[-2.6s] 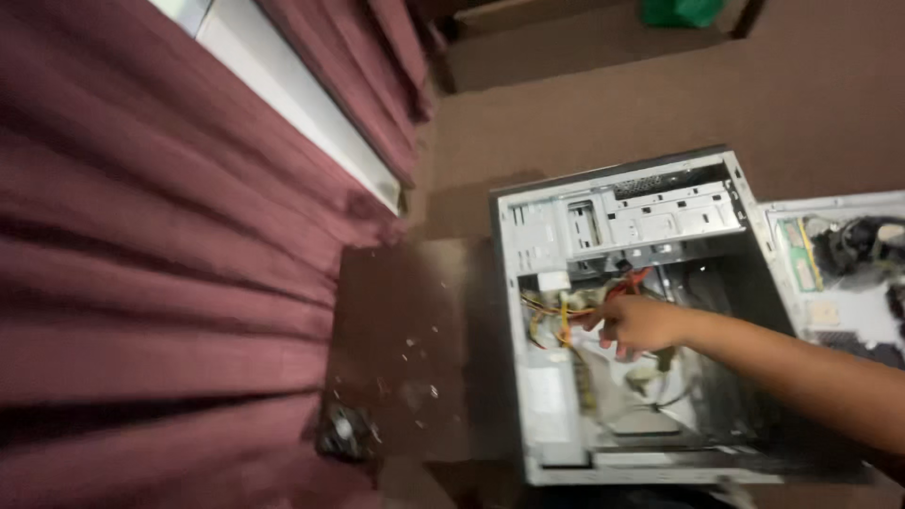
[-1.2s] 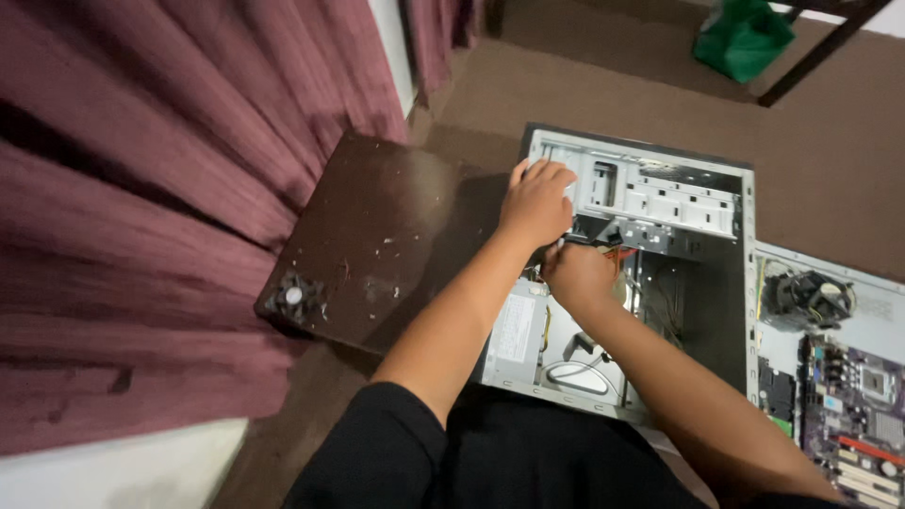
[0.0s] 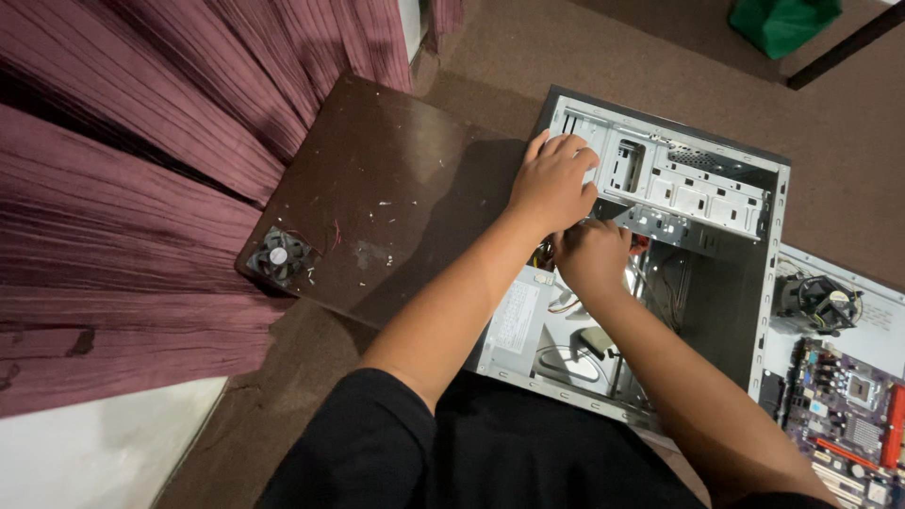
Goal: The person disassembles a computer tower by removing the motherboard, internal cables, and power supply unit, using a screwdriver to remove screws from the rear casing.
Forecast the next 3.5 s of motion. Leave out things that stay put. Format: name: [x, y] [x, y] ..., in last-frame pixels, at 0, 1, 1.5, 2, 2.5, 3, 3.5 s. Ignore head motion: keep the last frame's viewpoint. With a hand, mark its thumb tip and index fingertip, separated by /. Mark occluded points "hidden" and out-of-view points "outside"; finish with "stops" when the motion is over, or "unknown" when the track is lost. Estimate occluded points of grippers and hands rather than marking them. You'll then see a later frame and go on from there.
silver power supply unit with wires: [515, 320] [515, 320] [515, 320] [515, 320] [536, 316] [539, 306] [526, 311]
beige ribbon cable: [600, 341] [600, 341] [625, 336] [637, 273] [610, 292] stops
left hand: [590, 185]/[593, 168] [595, 180]/[608, 154] [599, 186]/[611, 156] [602, 183]/[611, 156] [604, 150]/[611, 139] [602, 153]/[603, 148] [602, 160]/[600, 153]
right hand: [560, 232]/[571, 246] [571, 262]/[583, 268] [619, 300]/[620, 279] [577, 291]/[552, 269] [558, 286]/[555, 239] [538, 279]/[543, 247] [522, 376]/[528, 264]

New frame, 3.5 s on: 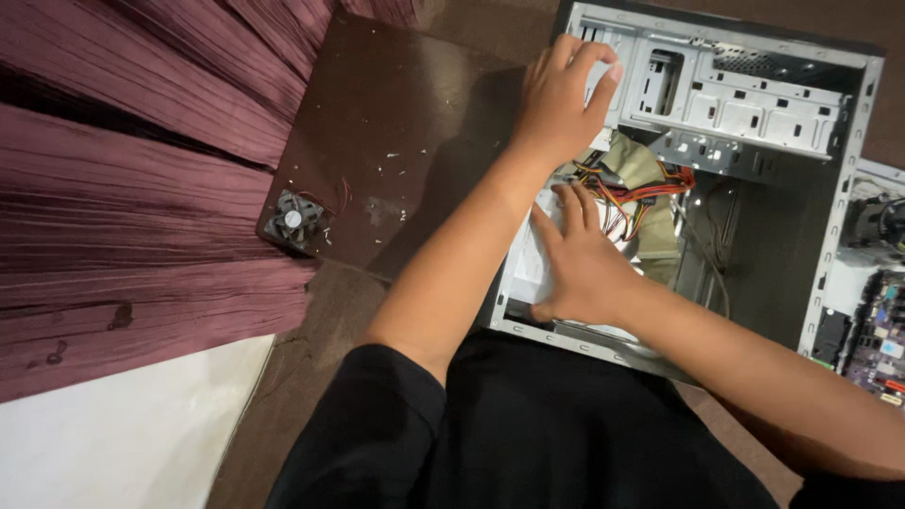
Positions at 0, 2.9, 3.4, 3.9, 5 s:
silver power supply unit with wires: [534, 254] [427, 51] [389, 40] [380, 60] [382, 56]
beige ribbon cable: [648, 205] [648, 205] [648, 205] [648, 205] [612, 239]
left hand: [614, 73]/[612, 64] [307, 80]/[395, 69] [351, 13]/[354, 9] [352, 40]/[355, 50] [550, 287]/[587, 188]
right hand: [534, 321]/[535, 203] [613, 248]/[739, 57] unknown

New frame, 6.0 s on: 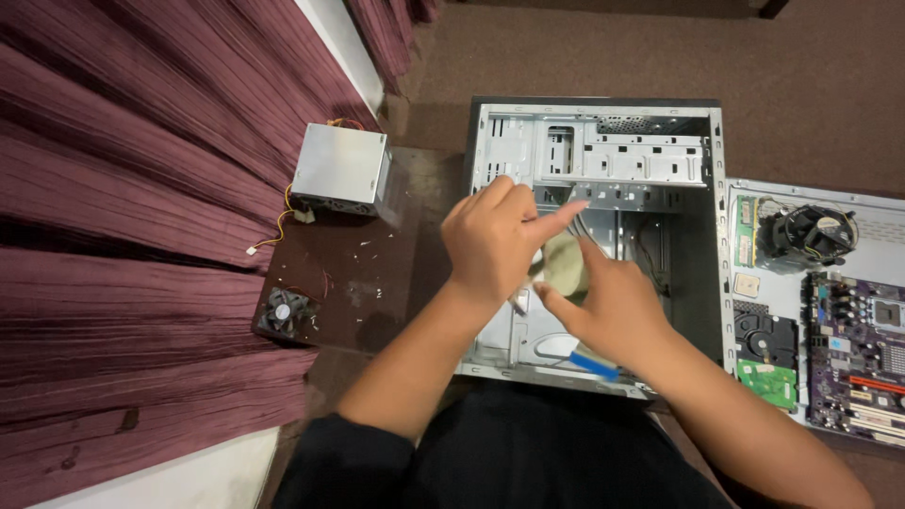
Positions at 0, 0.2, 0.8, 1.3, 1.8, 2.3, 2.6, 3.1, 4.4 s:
beige ribbon cable: [563, 266] [567, 265] [553, 284] [555, 286] [551, 227] [561, 243] [596, 251] [804, 270] [903, 244]
left hand: [580, 209]/[518, 230] [583, 232]/[528, 226] [544, 267]/[526, 242] [550, 312]/[546, 248] [538, 227]/[547, 215] [566, 270]/[568, 252] [575, 277]/[574, 253] [654, 299]/[648, 252] [563, 279]/[560, 260]
right hand: [537, 299]/[564, 262] [544, 289]/[558, 260] [554, 272]/[539, 280] [564, 297]/[555, 275] [600, 241]/[588, 202] [577, 275]/[582, 201] [594, 285]/[596, 235] [819, 288]/[809, 273] outside

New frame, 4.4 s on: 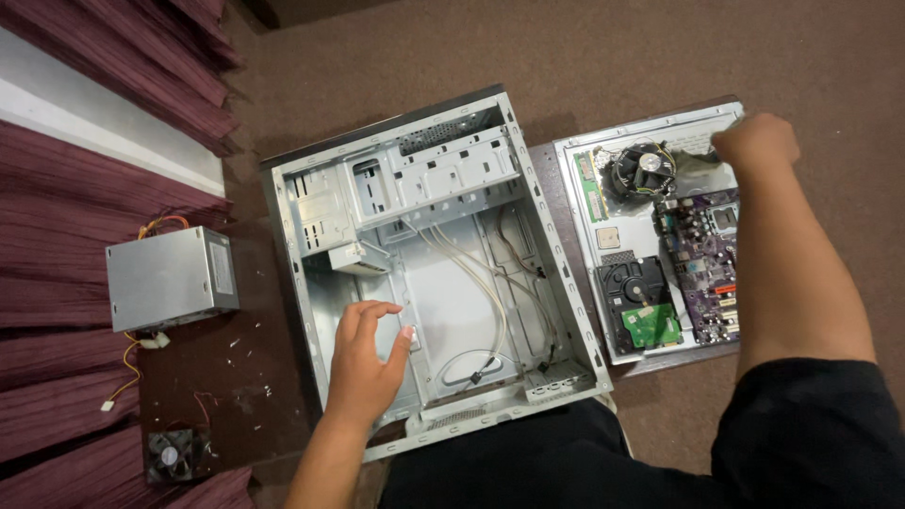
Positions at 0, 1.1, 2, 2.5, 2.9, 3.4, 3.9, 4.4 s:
computer tower case: [431, 276] [431, 276] [437, 273] [428, 219] [384, 193] [364, 188] [347, 184] [364, 195]
black and silver case front panel: [385, 124] [385, 124] hidden hidden [500, 128] [553, 134] [553, 134] [550, 148]
left hand: [405, 331]/[399, 311] [399, 333]/[395, 314] [322, 345]/[310, 328] unknown
right hand: [723, 142]/[746, 142] [704, 94]/[725, 117] [561, 312]/[565, 254] [510, 291]/[512, 257] [417, 326]/[435, 317] [442, 347]/[444, 354] [590, 232]/[585, 198] [523, 238]/[523, 206]

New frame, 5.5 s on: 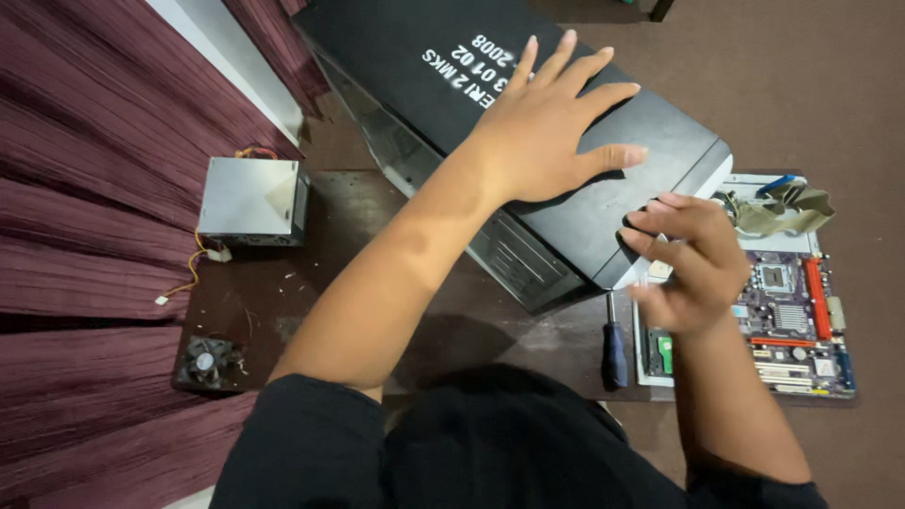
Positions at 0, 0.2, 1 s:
computer tower case: [516, 134] [523, 137] [533, 170]
black and silver case front panel: [679, 209] [682, 214] [716, 282]
right hand: [620, 299]/[629, 236] [572, 304]/[634, 240] [641, 342]/[692, 301]

